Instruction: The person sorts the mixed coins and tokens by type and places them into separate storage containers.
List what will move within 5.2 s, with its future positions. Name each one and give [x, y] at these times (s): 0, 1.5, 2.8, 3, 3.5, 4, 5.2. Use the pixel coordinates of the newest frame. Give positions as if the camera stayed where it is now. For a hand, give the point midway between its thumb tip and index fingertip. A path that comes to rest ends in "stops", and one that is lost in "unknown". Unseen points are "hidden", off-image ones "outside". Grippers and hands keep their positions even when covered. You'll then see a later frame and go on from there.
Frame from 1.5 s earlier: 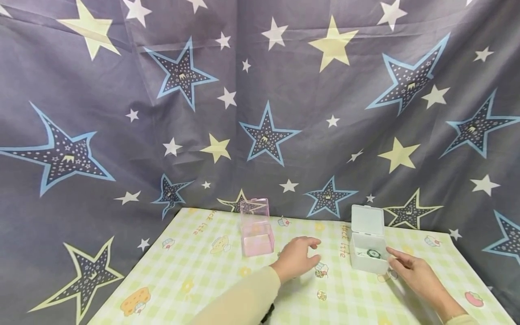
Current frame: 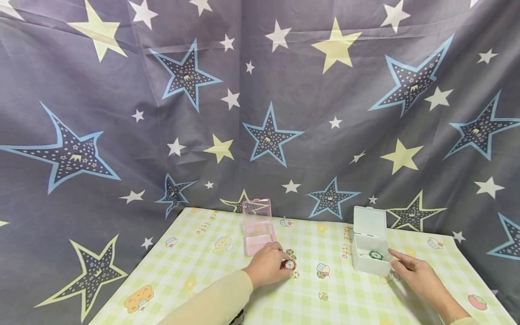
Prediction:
red and white poker chip: [290, 265] [289, 265] [292, 266] [292, 266] [292, 267] [303, 256] [347, 244]
left hand: [283, 266] [284, 266] [285, 265] [284, 265] [285, 266] [296, 254] [339, 243]

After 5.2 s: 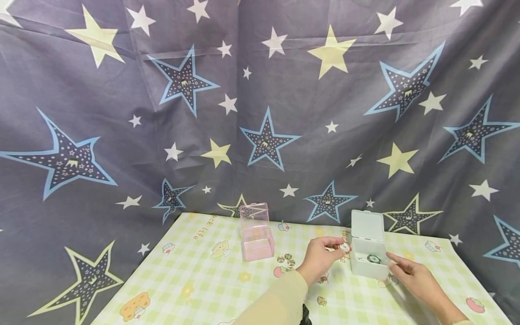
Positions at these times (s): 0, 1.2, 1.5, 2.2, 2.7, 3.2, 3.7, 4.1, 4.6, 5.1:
red and white poker chip: [345, 247] [355, 257] [357, 256] hidden hidden hidden hidden hidden hidden hidden
left hand: [337, 246] [347, 254] [349, 253] [338, 246] [305, 241] [284, 249] [238, 244] stops
right hand: [379, 255] [379, 255] [379, 256] [380, 255] [380, 255] [380, 255] [380, 255] [384, 252] [343, 251] [312, 274]

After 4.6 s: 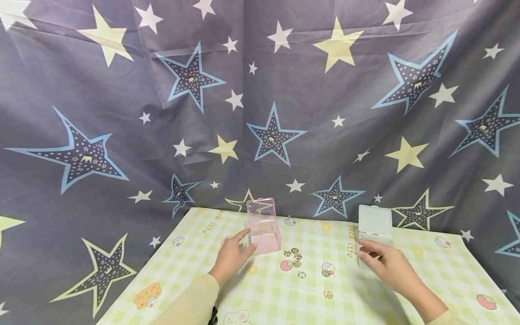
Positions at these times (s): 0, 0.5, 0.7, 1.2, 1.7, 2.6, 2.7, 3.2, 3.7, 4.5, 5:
right hand: [349, 246] [318, 268] [316, 270] [317, 274] [319, 274] [319, 273] [319, 273] [311, 274] stops

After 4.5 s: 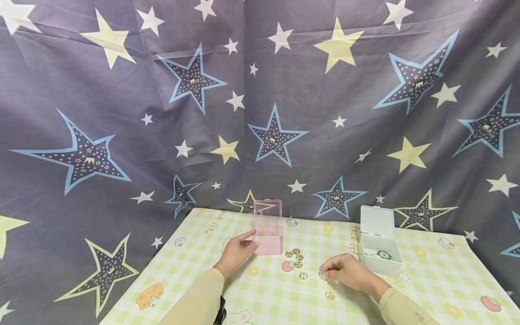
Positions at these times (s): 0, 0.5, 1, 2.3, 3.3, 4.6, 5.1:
gold coin: [323, 275] [323, 275] [314, 255] [275, 238] stops
right hand: [315, 272] [316, 273] [307, 252] [270, 236] [271, 235] [309, 262] [315, 280]

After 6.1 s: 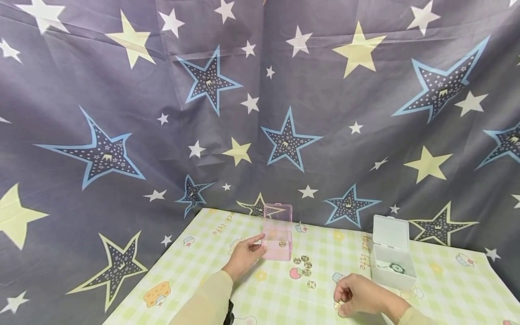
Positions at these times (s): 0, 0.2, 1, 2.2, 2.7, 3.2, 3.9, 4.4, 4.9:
gold coin: [338, 306] [338, 307] [337, 303] [336, 299] [321, 274] [299, 247] [288, 245] [277, 256] [277, 256]
right hand: [332, 307] [333, 307] [330, 300] [328, 295] [314, 271] [294, 245] [282, 243] [283, 244] [287, 246]

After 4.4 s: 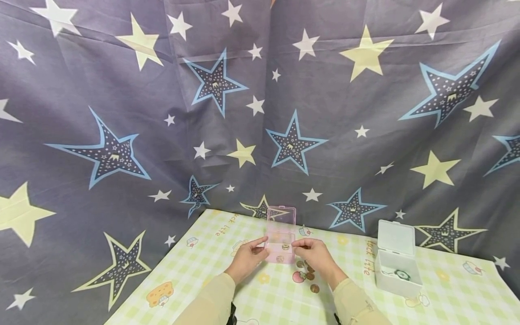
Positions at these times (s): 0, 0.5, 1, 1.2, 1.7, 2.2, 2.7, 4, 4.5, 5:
right hand: [286, 246] [291, 249] [314, 276] [312, 285] [307, 288] [308, 289] [309, 289] [309, 286] stops

